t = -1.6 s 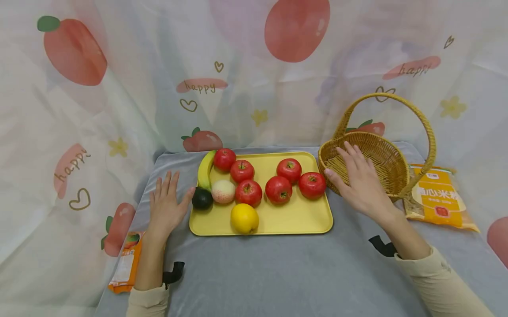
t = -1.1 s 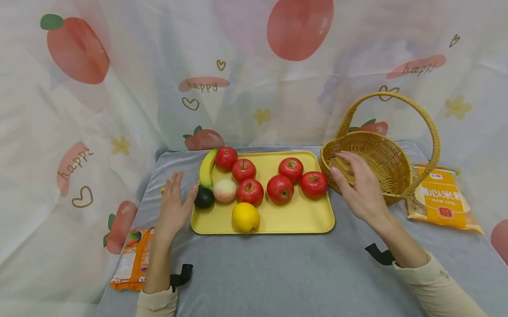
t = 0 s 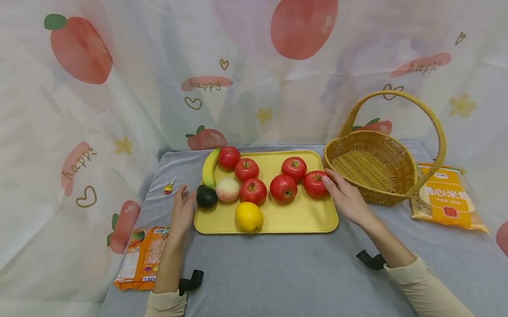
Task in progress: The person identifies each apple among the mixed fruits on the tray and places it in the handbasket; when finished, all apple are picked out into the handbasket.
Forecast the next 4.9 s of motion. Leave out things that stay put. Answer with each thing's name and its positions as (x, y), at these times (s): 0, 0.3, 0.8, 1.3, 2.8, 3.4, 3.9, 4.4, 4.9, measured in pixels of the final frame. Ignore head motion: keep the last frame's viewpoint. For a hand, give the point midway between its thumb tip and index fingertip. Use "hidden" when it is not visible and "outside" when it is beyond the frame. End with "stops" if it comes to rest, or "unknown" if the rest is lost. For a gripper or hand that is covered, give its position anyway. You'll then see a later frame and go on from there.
red apple: (316, 184) (316, 184) (310, 189) (311, 189) (320, 175) (323, 168) (330, 163) (335, 158) (338, 152)
left hand: (198, 188) (199, 192) (203, 204) stops
right hand: (333, 173) (331, 173) (323, 177) (324, 177) (334, 163) (338, 156) (344, 151) (349, 146) (353, 140)

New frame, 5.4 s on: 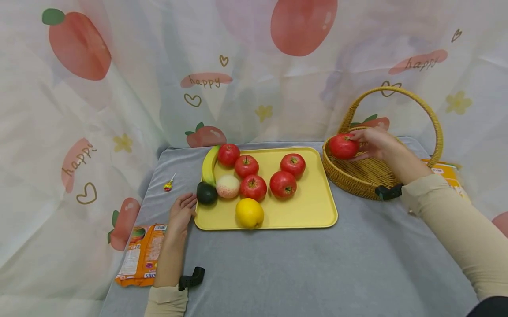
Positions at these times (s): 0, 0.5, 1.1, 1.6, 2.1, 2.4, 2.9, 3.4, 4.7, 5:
red apple: (343, 147) (342, 151) (340, 157) stops
right hand: (357, 135) (354, 140) (350, 147) (349, 139) (346, 131) (339, 132) (313, 143) (307, 147) (303, 157) (304, 157)

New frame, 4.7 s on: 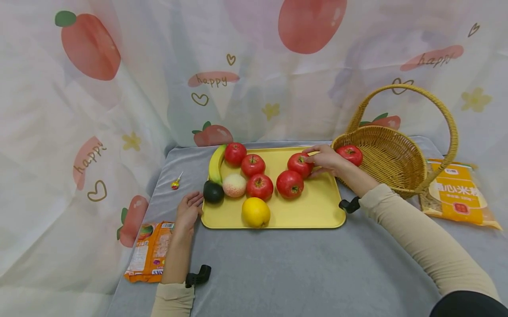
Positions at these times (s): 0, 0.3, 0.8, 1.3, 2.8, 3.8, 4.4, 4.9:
red apple: (300, 165) (300, 165) (300, 162) (301, 159) (320, 145) (351, 138) (365, 137) (370, 139)
right hand: (310, 156) (311, 156) (312, 153) (313, 149) (332, 135) (365, 128) (380, 128) (386, 131)

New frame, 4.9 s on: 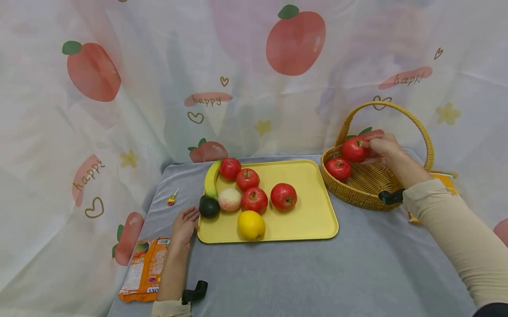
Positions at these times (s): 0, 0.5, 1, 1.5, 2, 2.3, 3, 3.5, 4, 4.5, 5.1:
red apple: (355, 150) (357, 154) (356, 161) stops
right hand: (370, 142) (371, 149) (368, 156) (374, 152) (364, 142) (352, 144) (324, 157) (309, 169) (301, 180) (298, 186) (296, 189)

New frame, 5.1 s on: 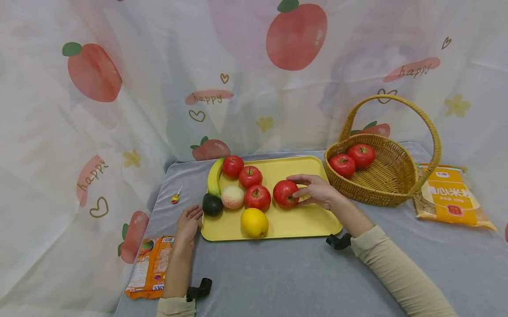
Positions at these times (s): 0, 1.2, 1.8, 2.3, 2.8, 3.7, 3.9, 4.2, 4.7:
red apple: (286, 194) (287, 192) (291, 187) (297, 182) (307, 175) (321, 165) (325, 164) (333, 161) (344, 161)
right hand: (299, 187) (299, 186) (303, 181) (309, 177) (319, 169) (334, 158) (338, 157) (346, 154) (358, 153)

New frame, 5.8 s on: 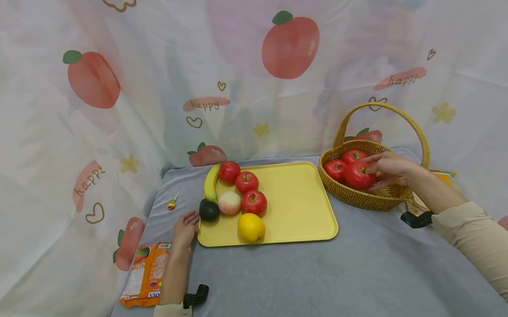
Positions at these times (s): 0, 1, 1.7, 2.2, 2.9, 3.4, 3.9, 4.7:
right hand: (371, 167) (372, 175) (371, 179) unknown

